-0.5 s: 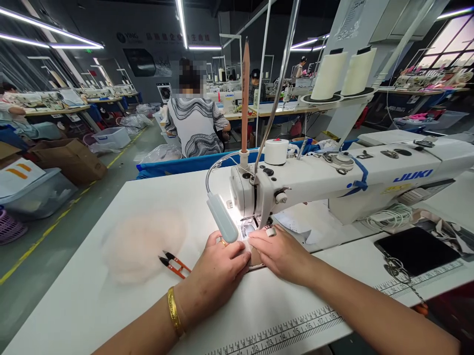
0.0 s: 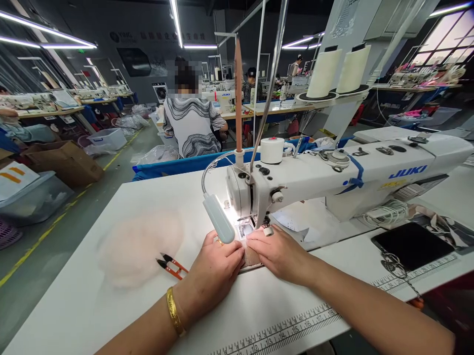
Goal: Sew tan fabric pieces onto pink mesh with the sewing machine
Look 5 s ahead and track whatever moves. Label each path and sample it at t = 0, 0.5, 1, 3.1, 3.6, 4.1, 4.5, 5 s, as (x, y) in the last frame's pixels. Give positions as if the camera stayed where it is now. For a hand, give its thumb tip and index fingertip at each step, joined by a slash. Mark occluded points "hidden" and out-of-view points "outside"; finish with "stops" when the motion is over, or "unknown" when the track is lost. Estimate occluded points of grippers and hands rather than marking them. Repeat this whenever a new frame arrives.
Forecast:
sheer pink mesh piece: (247, 249) (243, 236) (238, 241) hidden hidden hidden hidden hidden
sheer pink mesh piece: hidden hidden hidden (293, 220) (273, 294) (267, 294) (247, 286) (257, 292)
left hand: (239, 253)/(246, 259) (238, 241)/(243, 243) (230, 229)/(229, 235) unknown
right hand: (260, 248)/(247, 249) (257, 241)/(246, 234) (257, 244)/(245, 241) (305, 227)/(299, 228) (289, 267)/(282, 264) (268, 285)/(266, 288) (269, 291)/(260, 294) (273, 294)/(264, 279)

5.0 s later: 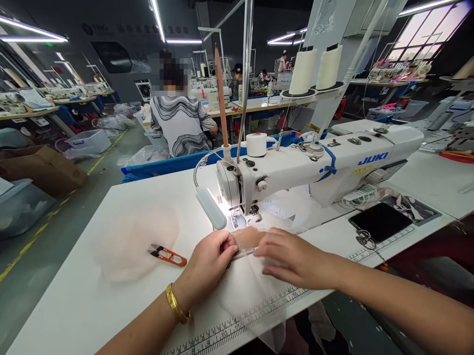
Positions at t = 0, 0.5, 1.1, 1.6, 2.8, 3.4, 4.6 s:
sheer pink mesh piece: (250, 273) (249, 267) (251, 264) (251, 266) (249, 267) (248, 262) (246, 249)
left hand: (235, 244)/(230, 253) (234, 244)/(230, 250) (242, 238)/(244, 248) (242, 240)/(237, 248) (244, 239)/(232, 255) (237, 241)/(242, 248) (236, 244)/(240, 237)
right hand: (263, 272)/(255, 261) (245, 243)/(249, 246) (243, 240)/(242, 240) (245, 238)/(248, 244) (244, 238)/(249, 243) (246, 231)/(244, 236) (248, 232)/(245, 237)

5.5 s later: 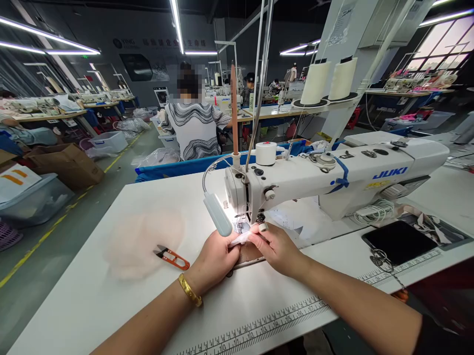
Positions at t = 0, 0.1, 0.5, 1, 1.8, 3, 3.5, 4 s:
sheer pink mesh piece: (242, 239) (242, 239) (245, 254) (246, 253) (241, 237) (245, 248) (243, 242) (242, 236)
left hand: (237, 245)/(240, 253) (240, 244)/(241, 254) (241, 262)/(242, 275) (240, 261)/(247, 269) (235, 239)/(242, 248) (228, 255)/(239, 265) (233, 244)/(239, 254) (235, 239)/(240, 243)
right hand: (252, 233)/(249, 241) (252, 233)/(251, 243) (252, 267)/(262, 271) (253, 269)/(262, 268) (250, 236)/(248, 243) (254, 248)/(257, 257) (255, 244)/(252, 250) (253, 240)/(247, 238)

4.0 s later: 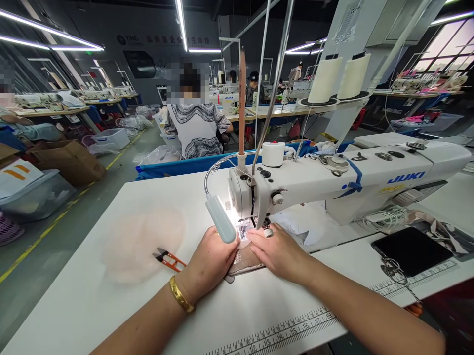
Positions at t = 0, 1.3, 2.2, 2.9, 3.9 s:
sheer pink mesh piece: (244, 240) (250, 256) (248, 255) (244, 236) (225, 258)
left hand: (237, 243)/(242, 247) (242, 255)/(247, 259) (240, 259)/(248, 265) (237, 245)/(244, 245) (220, 253)/(216, 261)
right hand: (256, 245)/(249, 242) (263, 252)/(256, 258) (262, 254)/(256, 261) (264, 245)/(246, 238) (241, 266)/(230, 268)

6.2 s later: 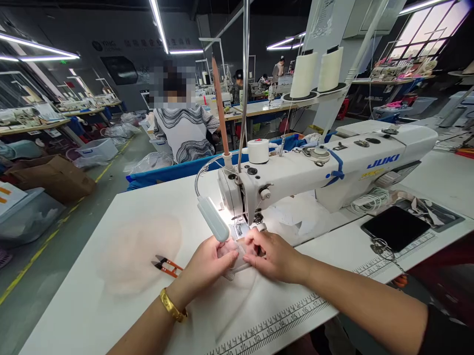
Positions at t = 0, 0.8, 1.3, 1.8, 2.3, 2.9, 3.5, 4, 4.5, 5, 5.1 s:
sheer pink mesh piece: (238, 271) (245, 275) (248, 275) (248, 277) (248, 277) (248, 277) (249, 271) (245, 255) (244, 249) (239, 245) (237, 242)
left hand: (241, 250)/(231, 256) (245, 250)/(240, 265) (248, 253)/(238, 257) (249, 253)/(242, 258) (250, 255)/(245, 250) (247, 253)/(244, 260) (238, 256)/(247, 259) (237, 249)/(243, 253) (237, 249)/(242, 248) (228, 252)/(235, 253) (229, 249)/(238, 242)
right hand: (246, 256)/(250, 252) (248, 247)/(251, 252) (249, 248)/(255, 254) (250, 250)/(256, 257) (249, 252)/(250, 255) (249, 248)/(255, 253) (249, 241)/(250, 248) (253, 239)/(247, 245) (255, 241)/(249, 245) (247, 242)/(244, 247) (247, 236)/(243, 242)

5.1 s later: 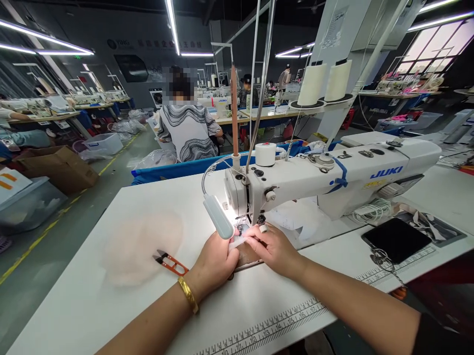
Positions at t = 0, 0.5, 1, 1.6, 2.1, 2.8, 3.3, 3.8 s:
sheer pink mesh piece: (238, 242) (241, 246) (244, 250) (244, 248) (243, 242) (244, 251) (247, 249) (249, 248)
left hand: (230, 249)/(239, 243) (238, 247)/(242, 260) (229, 255)/(243, 262) (229, 255)/(239, 267) (232, 245)/(243, 253) (237, 242)/(233, 251) (232, 252)/(232, 266) (240, 255)/(247, 259)
right hand: (249, 237)/(244, 242) (251, 244)/(251, 252) (260, 253)/(254, 260) (259, 249)/(255, 257) (258, 243)/(246, 248) (260, 238)/(249, 238) (265, 237)/(256, 241) (263, 247)/(262, 254)

